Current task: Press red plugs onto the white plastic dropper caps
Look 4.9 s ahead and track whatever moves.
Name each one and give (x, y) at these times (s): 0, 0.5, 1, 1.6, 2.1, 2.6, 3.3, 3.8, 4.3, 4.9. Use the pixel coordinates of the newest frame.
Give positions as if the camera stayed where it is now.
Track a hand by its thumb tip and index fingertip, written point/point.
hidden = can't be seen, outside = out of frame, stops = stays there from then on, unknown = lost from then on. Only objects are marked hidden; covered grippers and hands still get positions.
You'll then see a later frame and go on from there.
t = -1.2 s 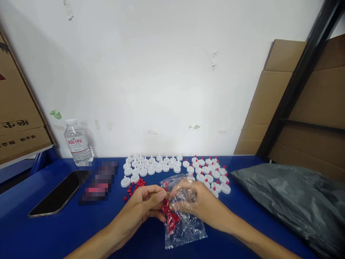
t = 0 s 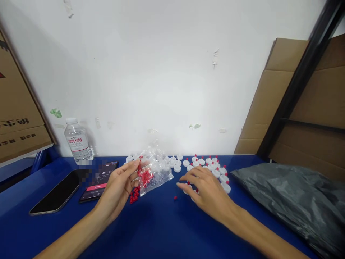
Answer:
clear plastic bag of red plugs: (154, 171) (194, 200) (287, 195) (261, 169) (272, 168) stops
white dropper cap: (177, 168) (177, 168) (177, 168) (177, 168) (177, 168) (186, 169) (175, 197) (175, 204) (187, 181) (219, 171)
small red plug: hidden hidden hidden hidden hidden hidden hidden (166, 199) (176, 183) (219, 166)
left hand: (142, 161)/(145, 161) (163, 184)/(164, 194) (158, 176)/(158, 185) (159, 176)/(159, 183) (164, 182)/(163, 187) (164, 181)/(162, 186) (169, 194)/(170, 194) (169, 197)/(167, 213) (170, 202)/(174, 198) (171, 211)/(180, 201)
right hand: (182, 181)/(181, 183) (190, 177)/(188, 178) (291, 186)/(290, 190) (262, 155)/(269, 158) (180, 168)/(177, 170) (180, 170)/(179, 165) (177, 205)/(164, 183) (173, 213)/(170, 197) (188, 187)/(175, 178) (218, 168)/(218, 167)

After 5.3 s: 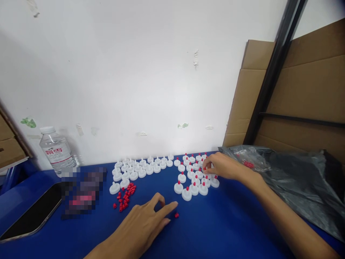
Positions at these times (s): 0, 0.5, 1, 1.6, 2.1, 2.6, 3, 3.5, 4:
white dropper cap: (171, 157) (171, 157) (170, 157) (182, 181) (173, 214) (170, 205) (170, 211) (196, 174) (212, 153)
small red plug: (176, 215) (180, 232) hidden hidden hidden hidden (160, 210) (187, 173) (205, 150)
left hand: (165, 216)/(178, 205) (170, 233)/(185, 228) (172, 231)/(174, 229) (158, 205)/(160, 203) (163, 214)/(165, 213) (160, 210)/(166, 206) (159, 211)/(161, 212) (160, 213)/(161, 216) (139, 190)/(144, 191)
right hand: (206, 171)/(205, 173) (198, 161)/(198, 163) (168, 161)/(170, 159) (178, 187)/(173, 178) (169, 233)/(161, 207) (166, 221)/(164, 199) (165, 224)/(165, 210) (165, 213)/(159, 207) (207, 152)/(205, 152)

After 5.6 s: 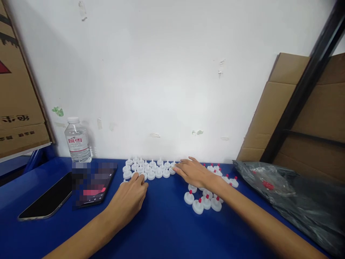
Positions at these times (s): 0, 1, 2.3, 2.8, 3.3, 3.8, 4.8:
white dropper cap: (179, 167) (182, 210) (186, 212) (227, 161) (233, 171) hidden hidden
white dropper cap: (172, 171) (172, 171) (172, 171) (172, 171) (172, 171) (172, 171) (179, 195)
small red plug: hidden hidden (175, 214) (216, 159) (230, 166) hidden hidden
left hand: (143, 187)/(143, 194) (168, 210)/(174, 205) (173, 218)/(175, 225) (142, 189)/(141, 191) (139, 190)/(141, 195) (144, 189)/(146, 193) (158, 195)/(161, 196)
right hand: (174, 169)/(177, 172) (178, 218)/(164, 192) (181, 219)/(172, 210) (217, 161)/(216, 160) (230, 169)/(231, 169) (217, 163)/(216, 163) (175, 199)/(170, 194)

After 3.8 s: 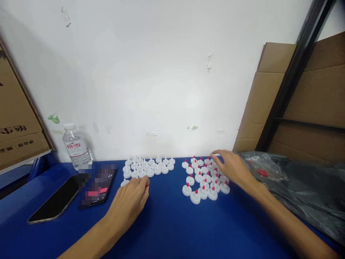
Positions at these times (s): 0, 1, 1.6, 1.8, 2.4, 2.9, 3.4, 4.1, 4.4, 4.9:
white dropper cap: (171, 167) (175, 189) (172, 195) (172, 195) (171, 205) (200, 166) (199, 176) (195, 184) (195, 184) hidden
small red plug: hidden hidden hidden (161, 193) (160, 204) (191, 164) (195, 167) (195, 176) (195, 179) hidden
left hand: (144, 187)/(145, 190) (156, 190)/(159, 191) (161, 197)/(168, 194) (161, 195)/(165, 186) (155, 205)/(160, 212) (143, 182)/(144, 184) (140, 186)/(141, 192) (138, 190)/(139, 193) (143, 187)/(143, 190) (145, 188)/(146, 191)
right hand: (212, 156)/(211, 156) (172, 193)/(167, 189) (171, 204)/(162, 186) (172, 202)/(163, 187) (173, 212)/(163, 207) (196, 165)/(190, 164) (195, 170)/(195, 173) (191, 178)/(194, 180) (190, 169)/(194, 175) (167, 166)/(170, 164)

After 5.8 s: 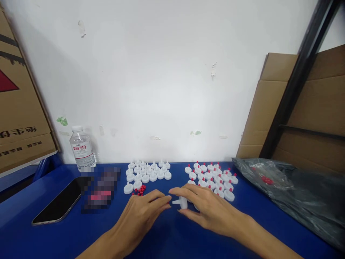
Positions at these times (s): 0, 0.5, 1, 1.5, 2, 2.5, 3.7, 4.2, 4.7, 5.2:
white dropper cap: (182, 203) (179, 207) (180, 210) (182, 195) (199, 158) hidden hidden (191, 164) stops
white dropper cap: (167, 165) (167, 165) (167, 165) (167, 165) (167, 165) (167, 165) (180, 161) (196, 187) (185, 203) (182, 209)
small red plug: (165, 201) (169, 206) (167, 208) (170, 196) (193, 152) hidden hidden (191, 161) stops
left hand: (168, 206)/(173, 200) (171, 208)/(174, 201) (169, 208)/(168, 221) (164, 200)/(168, 203) (157, 193)/(157, 199) (158, 194)/(158, 201) (142, 190)/(146, 193) (150, 191)/(158, 192) (162, 196)/(165, 197) (171, 207)/(172, 208)
right hand: (183, 213)/(170, 194) (180, 218)/(172, 200) (180, 218)/(175, 213) (193, 204)/(171, 200) (197, 157)/(191, 155) (190, 168)/(192, 167) (175, 162)/(172, 159) (187, 198)/(184, 192) (185, 210)/(172, 200) (179, 219)/(171, 205)

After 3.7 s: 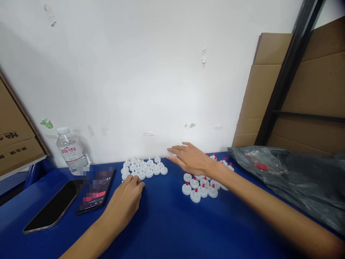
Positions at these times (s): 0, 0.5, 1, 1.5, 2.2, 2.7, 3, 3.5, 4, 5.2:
white dropper cap: (174, 156) (189, 181) (178, 198) (174, 205) (171, 206) (168, 207) (169, 207) (178, 180) stops
small red plug: hidden hidden hidden hidden hidden hidden (169, 199) (178, 175) stops
left hand: (138, 188)/(143, 190) (145, 189)/(154, 188) (157, 193)/(160, 193) (165, 203)/(167, 203) (165, 209)/(165, 222) (164, 201)/(163, 211) (157, 195)/(159, 205) (155, 196)/(157, 206) (150, 193)/(153, 197) (144, 186)/(151, 184)
right hand: (167, 157)/(166, 154) (181, 193)/(178, 186) (180, 204)/(166, 196) (173, 214)/(164, 201) (166, 229)/(163, 225) (170, 227)/(163, 220) (171, 221)/(162, 203) (167, 218)/(164, 203) (168, 216)/(167, 211) (162, 177)/(159, 177)

